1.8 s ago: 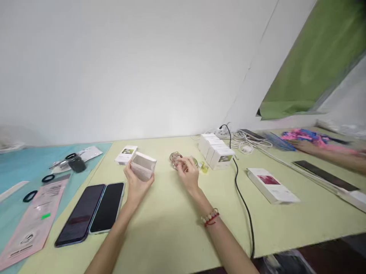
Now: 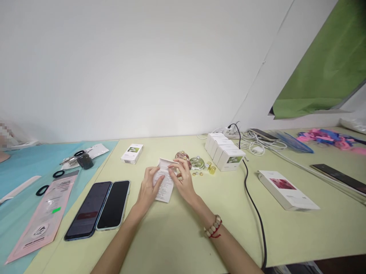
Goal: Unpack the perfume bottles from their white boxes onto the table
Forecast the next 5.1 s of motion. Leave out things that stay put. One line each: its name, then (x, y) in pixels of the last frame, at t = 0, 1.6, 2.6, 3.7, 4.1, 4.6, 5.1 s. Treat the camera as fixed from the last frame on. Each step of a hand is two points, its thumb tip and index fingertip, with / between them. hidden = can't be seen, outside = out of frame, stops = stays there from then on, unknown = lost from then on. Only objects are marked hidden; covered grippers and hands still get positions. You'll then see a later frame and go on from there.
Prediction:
white perfume box: (165, 181) (153, 180) (155, 179) (159, 182) stops
left hand: (161, 177)/(160, 168) (141, 168)/(156, 171) (147, 167)/(151, 170) (150, 170)/(150, 177) (149, 170)/(150, 175) (150, 171)/(150, 176) (149, 171)/(147, 175)
right hand: (171, 171)/(168, 167) (181, 169)/(186, 155) (186, 162)/(191, 156) (184, 159)/(181, 159) (177, 168)/(184, 156) (177, 173)/(182, 159) (177, 174)/(182, 159)

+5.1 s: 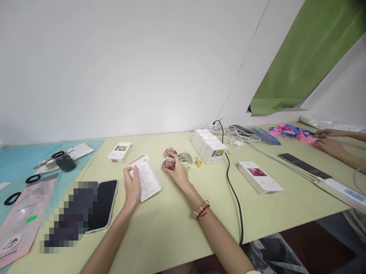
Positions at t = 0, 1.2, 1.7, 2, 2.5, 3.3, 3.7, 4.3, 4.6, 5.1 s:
white perfume box: (146, 178) (150, 179) (149, 179) (148, 180) (155, 187) (155, 183) (152, 179) (128, 175) stops
round pink perfume bottle: (169, 164) (168, 165) (167, 164) (167, 164) (165, 161) (153, 171) (159, 165) (157, 176) stops
small gold sprayer collar: hidden hidden hidden hidden hidden hidden hidden hidden (180, 164) (168, 159)
left hand: (137, 169)/(136, 173) (144, 172)/(144, 176) (144, 171)/(144, 176) (143, 170)/(144, 174) (153, 174)/(151, 179) (156, 179)/(147, 168) (155, 178)/(144, 164) (159, 181)/(156, 167) (156, 179)/(158, 170) (156, 179)/(159, 169)
right hand: (166, 170)/(170, 155) (164, 166)/(169, 154) (165, 166)/(169, 154) (167, 164)/(171, 151) (168, 160)/(178, 146) (151, 175)/(153, 165) (161, 168)/(165, 159) (155, 177)/(153, 164) (176, 166)/(174, 164) (170, 162)/(169, 162)

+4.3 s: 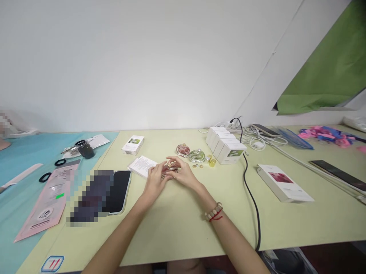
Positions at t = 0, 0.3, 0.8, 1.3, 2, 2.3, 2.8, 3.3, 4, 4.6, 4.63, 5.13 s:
white perfume box: (143, 167) (143, 167) (143, 167) (143, 167) (143, 167) (143, 167) (143, 167) (143, 167) (143, 167) (143, 167) (143, 167) (155, 166)
small gold sprayer collar: hidden (193, 161) (181, 155) (175, 160) (175, 162) (175, 162) (174, 166) (174, 167) (174, 167) (175, 167) (174, 167) (178, 161)
left hand: (171, 176)/(169, 162) (168, 174)/(170, 165) (169, 174)/(172, 164) (174, 176)/(175, 168) (173, 174)/(174, 168) (173, 174)/(173, 165) (173, 174)/(175, 170) (173, 174)/(174, 171) (173, 174)/(174, 172) (165, 168)/(166, 161) (162, 165)/(163, 159) (160, 169)/(153, 158)
right hand: (168, 172)/(167, 159) (189, 163)/(187, 160) (183, 158)/(182, 158) (177, 161)/(174, 154) (176, 163)/(174, 153) (179, 161)/(176, 151) (176, 166)/(173, 156) (176, 168)/(172, 158) (177, 167)/(176, 160) (175, 175)/(171, 159) (174, 176)/(171, 159) (174, 170)/(175, 151)

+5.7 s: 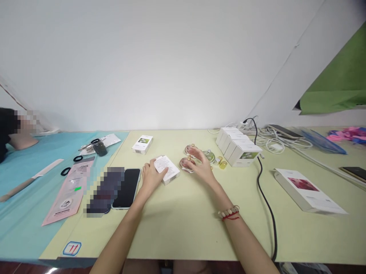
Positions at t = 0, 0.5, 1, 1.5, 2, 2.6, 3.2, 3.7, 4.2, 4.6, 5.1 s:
white perfume box: (166, 169) (169, 170) (172, 172) (178, 185) (179, 184) (181, 179) (179, 174) (178, 174) (181, 174) (183, 176) (184, 177)
small gold sprayer collar: (190, 158) hidden hidden hidden (195, 151) (196, 150) (185, 155) (180, 158) (182, 159) stops
left hand: (166, 169)/(156, 161) (170, 170)/(158, 160) (174, 169)/(165, 161) (177, 171)/(177, 166) (179, 171)/(177, 163) (182, 172)/(175, 158) (180, 175)/(174, 161) (177, 173)/(174, 159) (178, 168)/(177, 162) (180, 168)/(178, 165) (183, 170)/(179, 167)
right hand: (186, 162)/(190, 149) (187, 161)/(191, 147) (189, 160)/(196, 145) (192, 158)/(194, 147) (192, 157)/(197, 145) (191, 157)/(194, 145) (184, 163)/(184, 151) (179, 165)/(178, 156) (182, 166)/(181, 152) (183, 168)/(184, 148) (184, 168)/(185, 149)

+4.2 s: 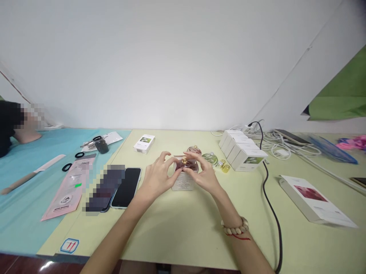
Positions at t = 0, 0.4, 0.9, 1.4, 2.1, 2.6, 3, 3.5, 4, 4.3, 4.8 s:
white perfume box: (183, 177) (184, 178) (185, 179) (184, 181) (171, 178) (171, 176) (174, 171) (173, 175) (174, 175) stops
round pink perfume bottle: (185, 166) (186, 167) (187, 167) (187, 169) (172, 167) (171, 169) (171, 171) (170, 173) (174, 174) (174, 178) hidden
small gold sprayer collar: (185, 161) (184, 163) (185, 163) (184, 165) (172, 164) (172, 167) (172, 170) (172, 173) (174, 173) (174, 177) hidden
yellow translucent bottle cap: (225, 167) (225, 167) (225, 167) (225, 167) (225, 167) (225, 167) (225, 167) (225, 167) (225, 167) (226, 169) (217, 163)
left hand: (180, 170)/(179, 164) (182, 170)/(180, 166) (185, 172)/(181, 169) (185, 173)/(187, 165) (169, 171)/(172, 164) (170, 173)/(170, 175) (173, 178)/(170, 171) (169, 182)/(167, 180) (166, 179)/(165, 169) (165, 184)/(164, 177) (165, 181)/(171, 175)
right hand: (184, 168)/(184, 154) (185, 170)/(187, 150) (186, 171)/(188, 151) (185, 172)/(185, 161) (181, 170)/(181, 161) (173, 176)/(175, 174) (175, 178)/(175, 172) (172, 172)/(173, 173) (219, 153)/(217, 153) (229, 169)/(226, 167) (220, 163)/(215, 159)

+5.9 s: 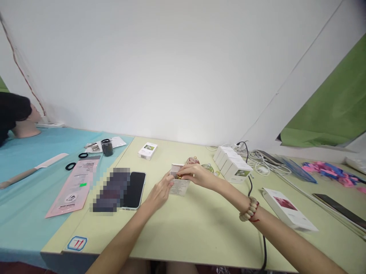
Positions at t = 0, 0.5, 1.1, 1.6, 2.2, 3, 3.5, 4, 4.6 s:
left hand: (172, 184)/(176, 179) (171, 184)/(175, 179) (172, 185)/(171, 171) (171, 182)/(171, 169) (172, 180)/(177, 175) (177, 175)/(177, 171) (174, 177)/(176, 174) (179, 179)/(179, 177) (179, 178)/(179, 176)
right hand: (182, 178)/(176, 178) (190, 176)/(177, 179) (188, 178)/(183, 171) (190, 173)/(185, 170) (190, 175)/(189, 171) (187, 172)/(183, 169) (187, 173)/(182, 169) stops

